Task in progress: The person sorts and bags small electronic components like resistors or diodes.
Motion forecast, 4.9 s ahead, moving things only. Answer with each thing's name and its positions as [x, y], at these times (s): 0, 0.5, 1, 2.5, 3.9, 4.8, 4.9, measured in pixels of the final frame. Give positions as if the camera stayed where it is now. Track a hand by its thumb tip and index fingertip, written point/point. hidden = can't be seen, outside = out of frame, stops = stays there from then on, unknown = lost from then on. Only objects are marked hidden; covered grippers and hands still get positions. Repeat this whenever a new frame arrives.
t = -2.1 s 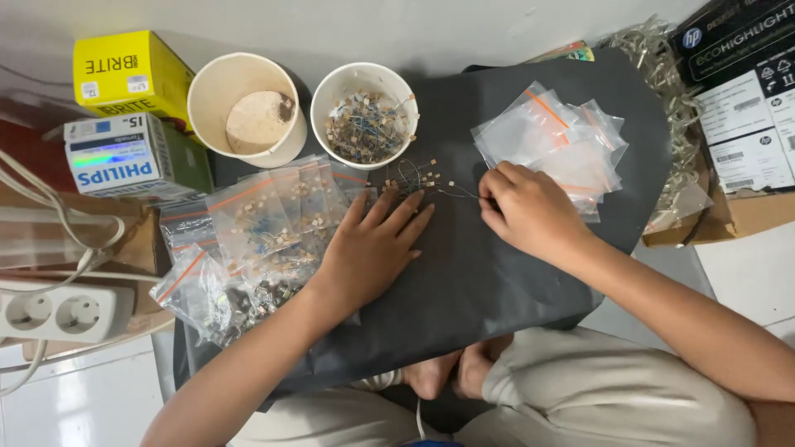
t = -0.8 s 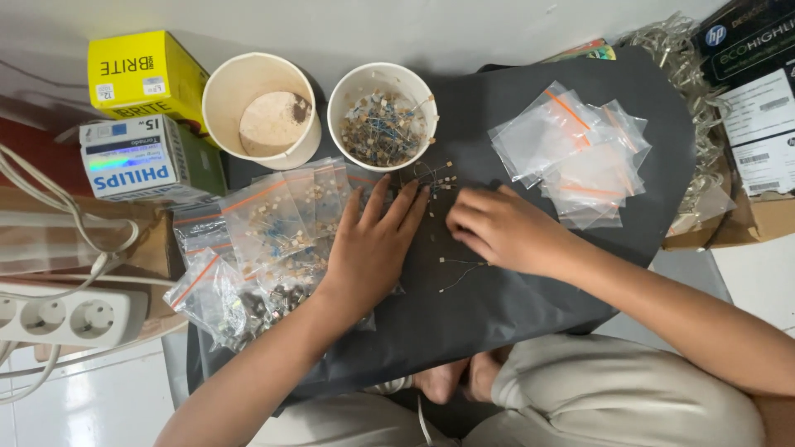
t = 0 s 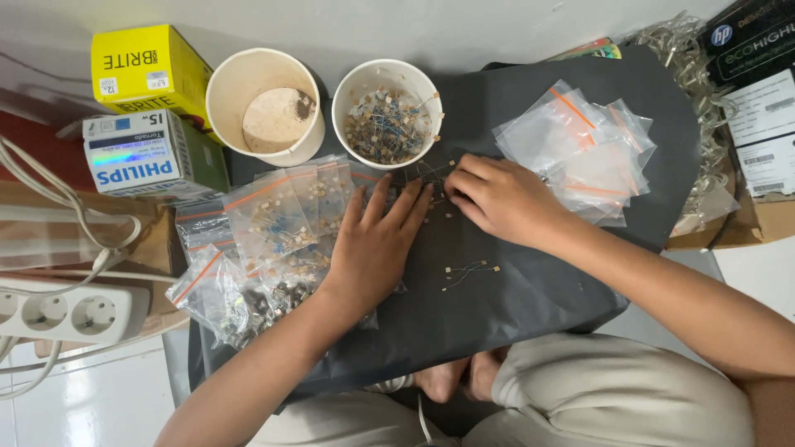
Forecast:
left hand: [405, 231]/[428, 190] [407, 231]/[429, 190] [403, 233]/[432, 188] [406, 230]/[423, 192] [397, 231]/[420, 192] [430, 232]/[434, 195] [442, 238]/[440, 199]
right hand: [456, 199]/[453, 189] [473, 223]/[469, 210] [465, 217]/[455, 211] [480, 229]/[479, 223] [466, 217]/[469, 210] [498, 218]/[497, 210] [497, 222]/[494, 215]

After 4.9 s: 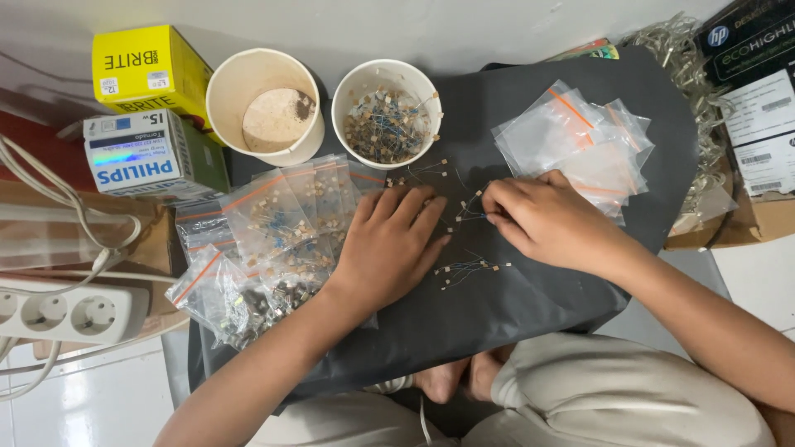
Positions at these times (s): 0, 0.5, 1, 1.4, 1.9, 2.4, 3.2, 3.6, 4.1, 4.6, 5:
left hand: [443, 238]/[441, 199] [445, 239]/[446, 200] [436, 221]/[438, 199] [435, 220]/[439, 210] [434, 217]/[439, 208] [433, 214]/[438, 205] [432, 215]/[437, 206] [433, 214]/[435, 205] [434, 214]/[438, 205] [440, 214]/[443, 204] [448, 228]/[452, 219]
right hand: [498, 222]/[495, 215] [481, 222]/[473, 217] [487, 212]/[476, 205] [476, 256]/[469, 252] [460, 220]/[461, 202] [474, 252]/[472, 249] [481, 238]/[478, 220] [469, 279]/[460, 231] [466, 264]/[463, 257] [453, 245]/[452, 236] [459, 211]/[458, 205]

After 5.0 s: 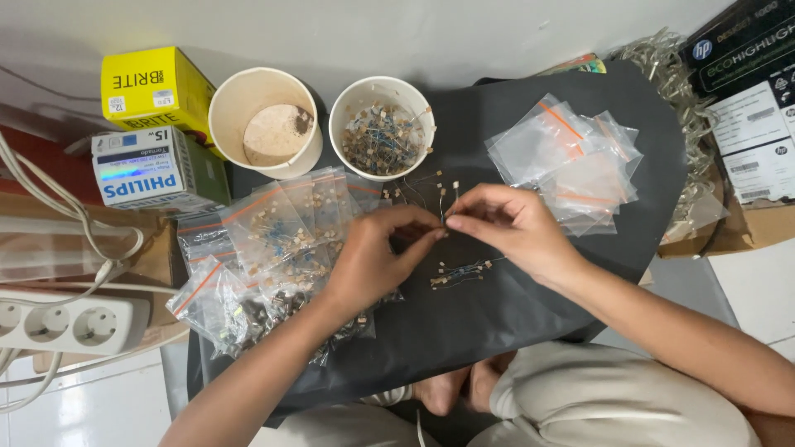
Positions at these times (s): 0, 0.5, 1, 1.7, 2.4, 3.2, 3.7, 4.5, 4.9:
left hand: [439, 235]/[443, 227] [407, 208]/[419, 201] [386, 199]/[406, 183] [402, 205]/[414, 199] [419, 230]/[418, 223] [419, 228]/[415, 233] [417, 243]/[409, 227] [424, 251]/[402, 200] [412, 244]/[409, 222]
right hand: [450, 219]/[449, 213] [467, 229]/[463, 216] [451, 253]/[455, 244] [437, 203]/[438, 192] [455, 224]/[445, 211] [458, 229]/[443, 227] [450, 214]/[445, 219] [432, 213]/[428, 212] [434, 211]/[433, 210]

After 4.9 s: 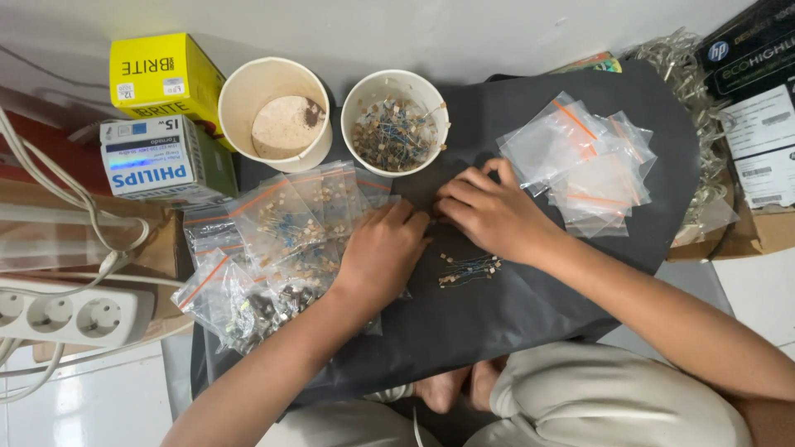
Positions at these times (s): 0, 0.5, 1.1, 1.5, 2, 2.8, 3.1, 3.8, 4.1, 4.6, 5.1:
bunch of small blue electronic components with wire leads: [468, 269] [468, 269] [468, 263] [446, 253] [443, 239] [443, 234] [446, 234] [458, 232] stops
small clear zip bag with orange seal: [554, 140] [554, 140] [554, 140] [554, 140] [554, 140] [554, 140] [554, 140] [554, 140] [549, 141] [540, 159] [468, 214]
left hand: [421, 243]/[419, 221] [439, 256]/[448, 248] [447, 291]/[437, 211] [442, 273]/[437, 212] [434, 246]/[447, 197] [441, 235]/[436, 239] [443, 240]/[436, 243] [444, 246]/[449, 228] [450, 247]/[454, 218] [463, 237]/[455, 186] [472, 242]/[449, 175]
right hand: [445, 210]/[444, 209] [477, 233]/[474, 233] [477, 275]/[473, 249] [460, 251]/[456, 233] [453, 239]/[456, 234] [464, 230]/[463, 235] [467, 233]/[464, 236] [555, 155]/[565, 125] [568, 144]/[584, 119] [550, 150]/[555, 122] [484, 217]/[486, 200]

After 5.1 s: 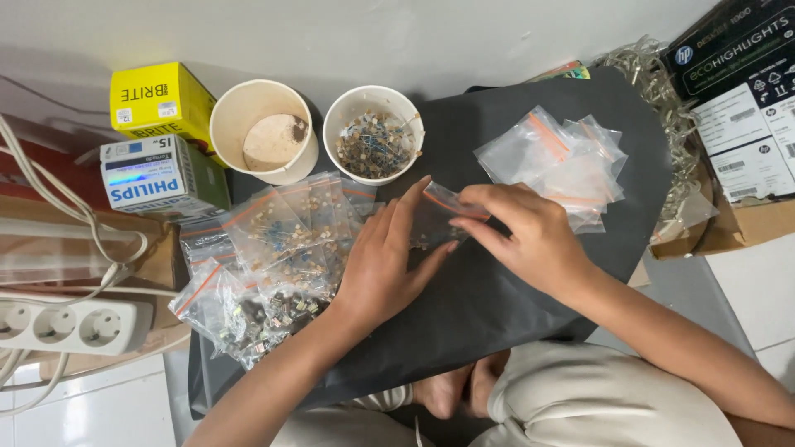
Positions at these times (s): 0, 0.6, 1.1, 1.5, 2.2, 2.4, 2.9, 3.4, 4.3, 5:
small clear zip bag with orange seal: [445, 215] [444, 245] [462, 257] [462, 268] [466, 276] [469, 279] [457, 261] [442, 263] [449, 250] [430, 240]
left hand: [451, 242]/[424, 179] [461, 262]/[439, 204] [472, 267]/[453, 221] [477, 277]/[459, 229] [487, 290]/[463, 229] [485, 290]/[467, 233] [467, 276]/[450, 218] [465, 283]/[435, 218] [459, 269]/[447, 204] [448, 245]/[430, 181]
right hand: [459, 217]/[459, 200] [451, 264]/[450, 247] [493, 277]/[494, 239] [494, 272]/[492, 245] [496, 272]/[491, 247] [497, 272]/[491, 247] [504, 269]/[493, 251] [502, 269]/[491, 253] [504, 271]/[485, 250] [450, 237]/[427, 227]

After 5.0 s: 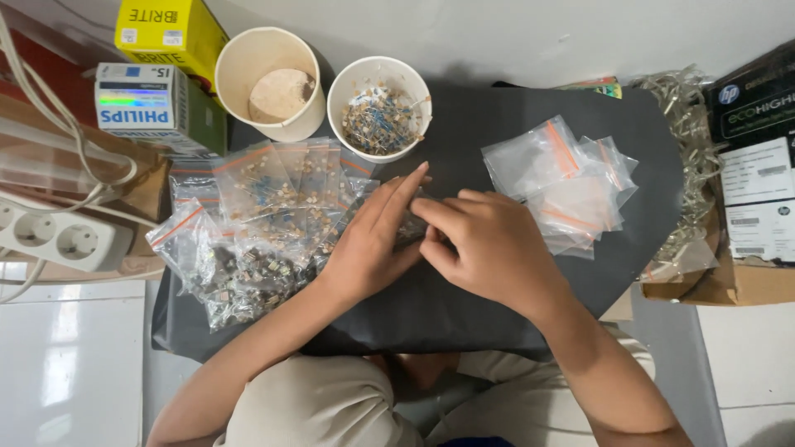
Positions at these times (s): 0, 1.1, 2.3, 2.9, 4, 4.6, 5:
bunch of small blue electronic components with wire leads: [454, 239] [454, 239] [454, 239] [454, 239] [454, 239] [439, 245] [444, 243]
small clear zip bag with orange seal: [411, 225] [427, 215] [427, 224] [427, 223] [417, 217] [410, 205] [410, 203]
left hand: [432, 235]/[425, 166] [449, 236]/[441, 172] [448, 252]/[441, 183] [448, 253]/[440, 185] [439, 236]/[432, 182] [436, 220]/[419, 160] [436, 221]/[419, 159]
right hand: [432, 226]/[412, 212] [453, 233]/[451, 232] [488, 194]/[492, 179] [445, 211]/[446, 200] [461, 204]/[453, 193] [441, 220]/[442, 216] [446, 212]/[445, 200]

